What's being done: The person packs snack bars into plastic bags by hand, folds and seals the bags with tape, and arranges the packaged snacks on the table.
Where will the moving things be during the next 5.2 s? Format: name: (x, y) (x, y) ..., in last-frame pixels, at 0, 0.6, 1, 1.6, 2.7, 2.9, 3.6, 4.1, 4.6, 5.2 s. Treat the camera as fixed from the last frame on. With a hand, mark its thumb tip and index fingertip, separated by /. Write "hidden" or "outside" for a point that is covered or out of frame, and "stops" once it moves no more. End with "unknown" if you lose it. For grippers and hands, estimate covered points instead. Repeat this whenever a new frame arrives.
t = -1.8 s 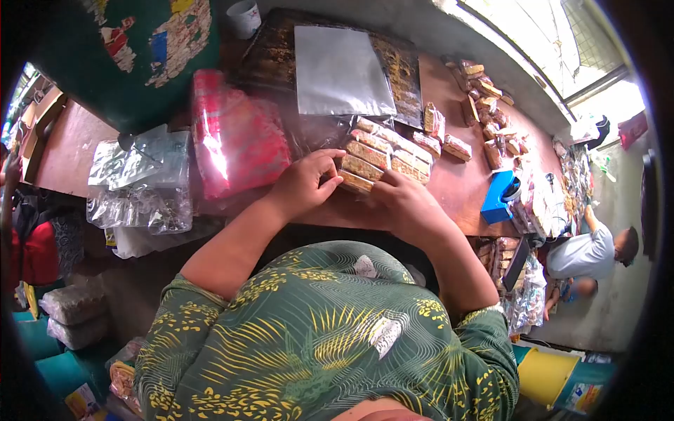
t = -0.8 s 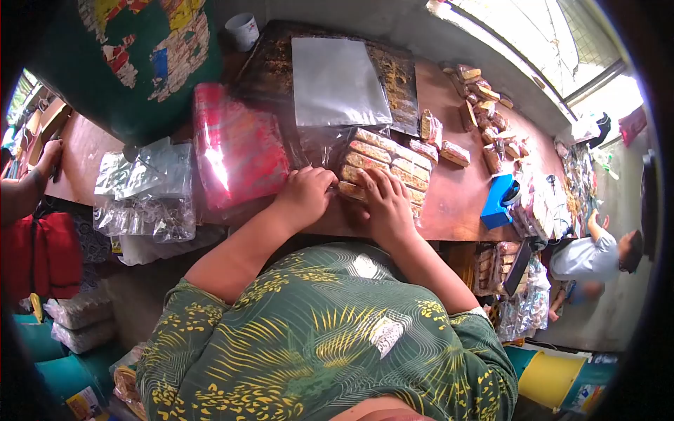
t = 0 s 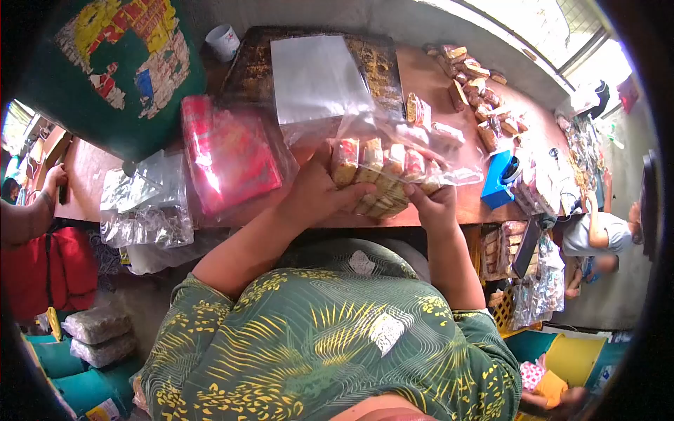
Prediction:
clear plastic bag of snack bars: (383, 177) (385, 194) (404, 256) (388, 239) (389, 190) (392, 193) (388, 197) (383, 194) (389, 193) (400, 188)
left hand: (371, 194)/(362, 149) (385, 192)/(390, 171) (391, 266)/(405, 263) (391, 225)/(400, 219) (377, 177)/(383, 163) (392, 183)/(400, 163) (370, 177)/(381, 160) (375, 169)/(387, 162) (377, 169)/(370, 161) (382, 172)/(383, 167)
right hand: (406, 186)/(415, 152) (415, 185)/(418, 171) (407, 229)/(386, 216) (387, 237)/(393, 221) (401, 188)/(405, 153) (403, 187)/(412, 158) (402, 183)/(402, 165) (409, 175)/(401, 172) (403, 175)/(413, 174) (523, 189)/(533, 187)

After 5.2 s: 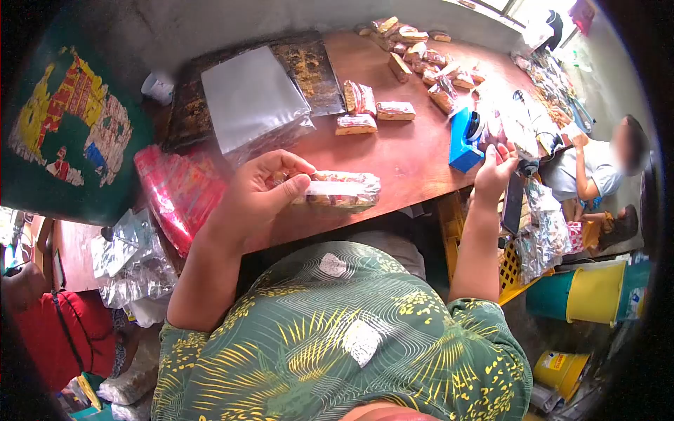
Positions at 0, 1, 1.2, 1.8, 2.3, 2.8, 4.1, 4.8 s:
clear plastic bag of snack bars: (333, 191) (324, 203) (331, 204) (330, 193) (329, 196) (325, 202) (528, 79) (512, 114)
left hand: (306, 181)/(310, 174) (305, 181)/(313, 182) (300, 188)/(306, 187) (290, 167)/(296, 166) (287, 165)/(297, 168) (286, 164)/(297, 168) (325, 210)/(323, 201) (323, 212)/(319, 208)
right hand: (490, 143)/(501, 138) (346, 227)/(337, 183) (327, 188)/(333, 160) (479, 141)/(486, 138) (476, 166)/(483, 165) (319, 207)/(314, 175) (541, 107)/(554, 97) (440, 150)/(441, 137)

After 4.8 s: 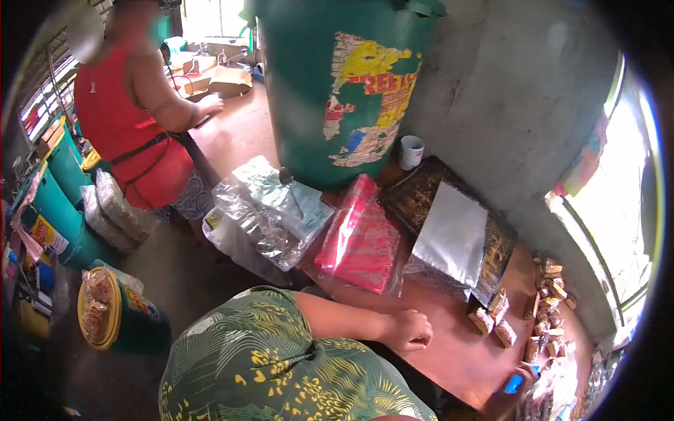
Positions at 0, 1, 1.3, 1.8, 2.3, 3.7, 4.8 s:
left hand: (420, 349)/(421, 344) (201, 81)/(181, 64) (76, 84)/(66, 67) unknown
right hand: (508, 378)/(516, 371) (455, 334)/(455, 332) (454, 338)/(456, 336) (454, 333)/(454, 334) (458, 333)/(458, 331) stops

